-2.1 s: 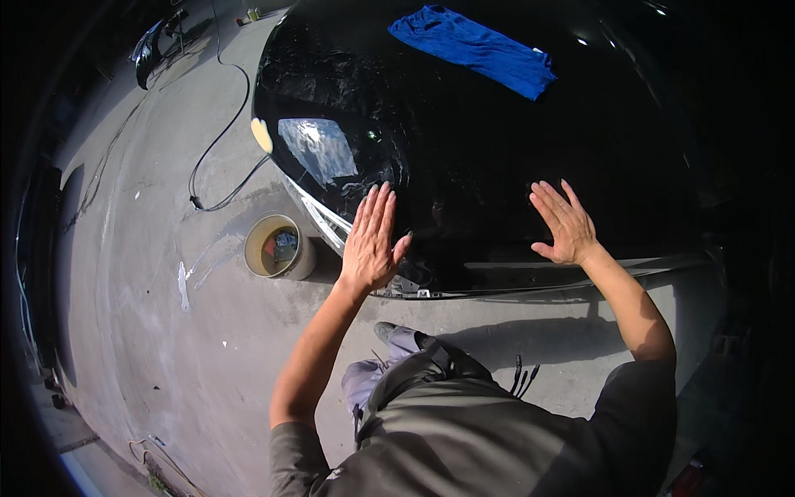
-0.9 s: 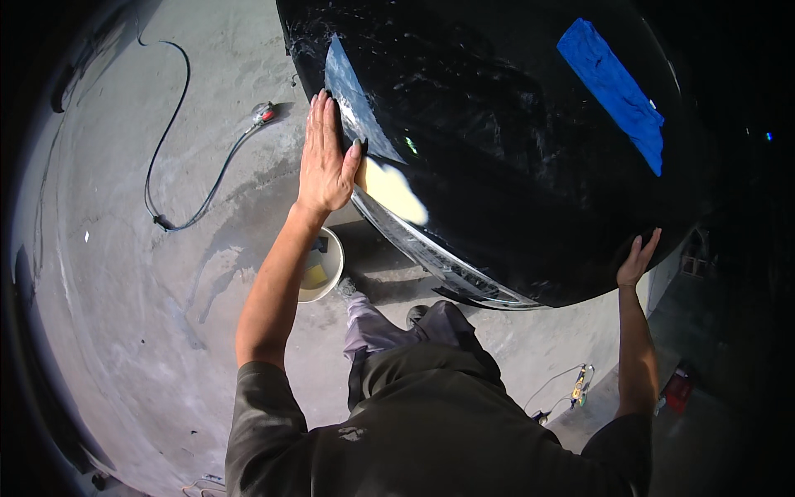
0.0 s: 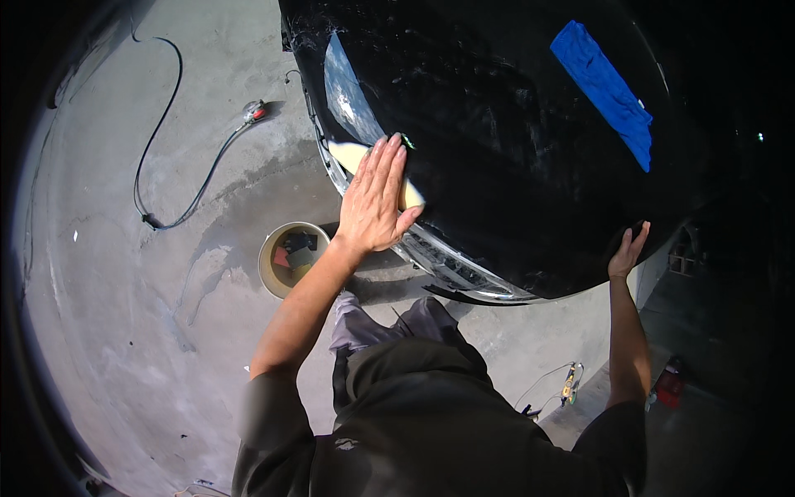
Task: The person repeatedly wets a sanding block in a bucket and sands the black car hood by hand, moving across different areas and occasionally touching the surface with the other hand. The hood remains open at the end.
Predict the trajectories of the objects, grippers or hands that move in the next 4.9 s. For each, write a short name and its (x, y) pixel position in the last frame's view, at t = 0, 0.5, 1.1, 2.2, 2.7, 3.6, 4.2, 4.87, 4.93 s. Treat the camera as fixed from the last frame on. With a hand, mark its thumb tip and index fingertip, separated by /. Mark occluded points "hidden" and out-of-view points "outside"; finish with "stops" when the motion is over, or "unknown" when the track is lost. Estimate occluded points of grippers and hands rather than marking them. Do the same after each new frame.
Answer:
left hand: (427, 205)/(405, 140) (474, 247)/(450, 180) (366, 155)/(344, 112) (395, 173)/(387, 131) (369, 157)/(356, 118) (375, 141)/(331, 112) (366, 130)/(316, 116) (522, 256)/(493, 233) (537, 271)/(515, 245)

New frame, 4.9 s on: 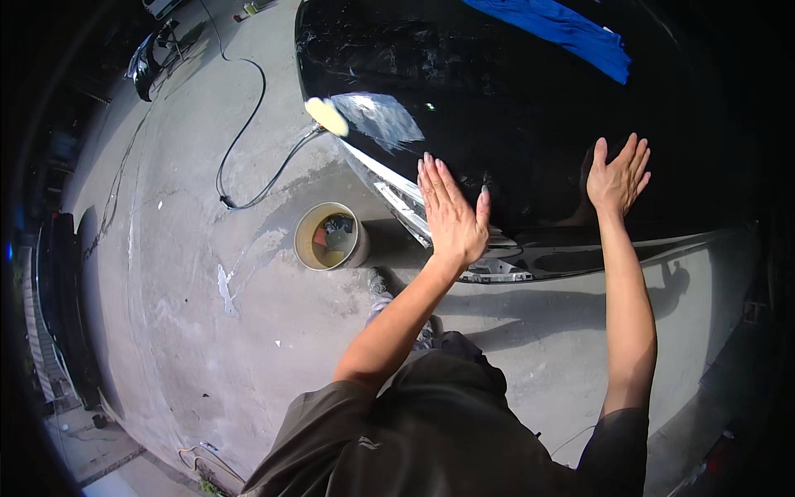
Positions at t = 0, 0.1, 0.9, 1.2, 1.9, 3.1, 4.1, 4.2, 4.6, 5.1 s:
black car hood: (509, 106) (509, 106) (509, 106) (509, 106) (509, 106) outside outside outside hidden hidden
left hand: (472, 185)/(427, 155) (497, 205)/(455, 168) (377, 185)/(392, 146) (333, 154)/(349, 130) (308, 121)/(317, 94) outside unknown
right hand: (603, 141)/(640, 137) (601, 140)/(639, 135) (627, 156)/(654, 150) (509, 262)/(550, 269) (319, 327)/(335, 331) (302, 157)/(318, 154) (290, 246)/(292, 245) (286, 246)/(288, 246) (315, 237)/(320, 238) (358, 239)/(357, 242)

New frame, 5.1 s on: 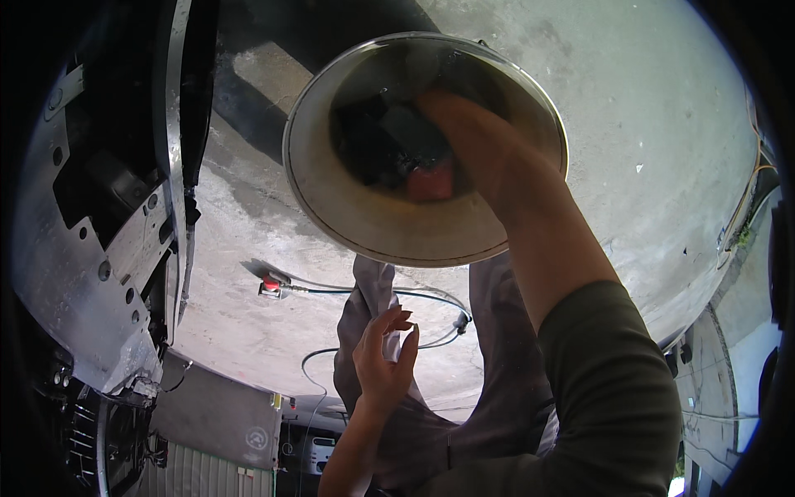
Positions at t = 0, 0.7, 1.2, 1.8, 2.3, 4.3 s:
sanding block with black sandpaper: hidden (442, 163) (404, 162) (396, 181) (391, 180) (576, 133)
left hand: (413, 333)/(398, 310) (420, 160)/(410, 148) (391, 194)/(377, 189) (370, 184)/(378, 187) (371, 191)/(358, 157) outside
right hand: (394, 97)/(401, 95) (452, 144)/(434, 139) (402, 121)/(391, 122) (421, 154)/(400, 165) (410, 183)/(426, 208) (554, 120)/(557, 129)

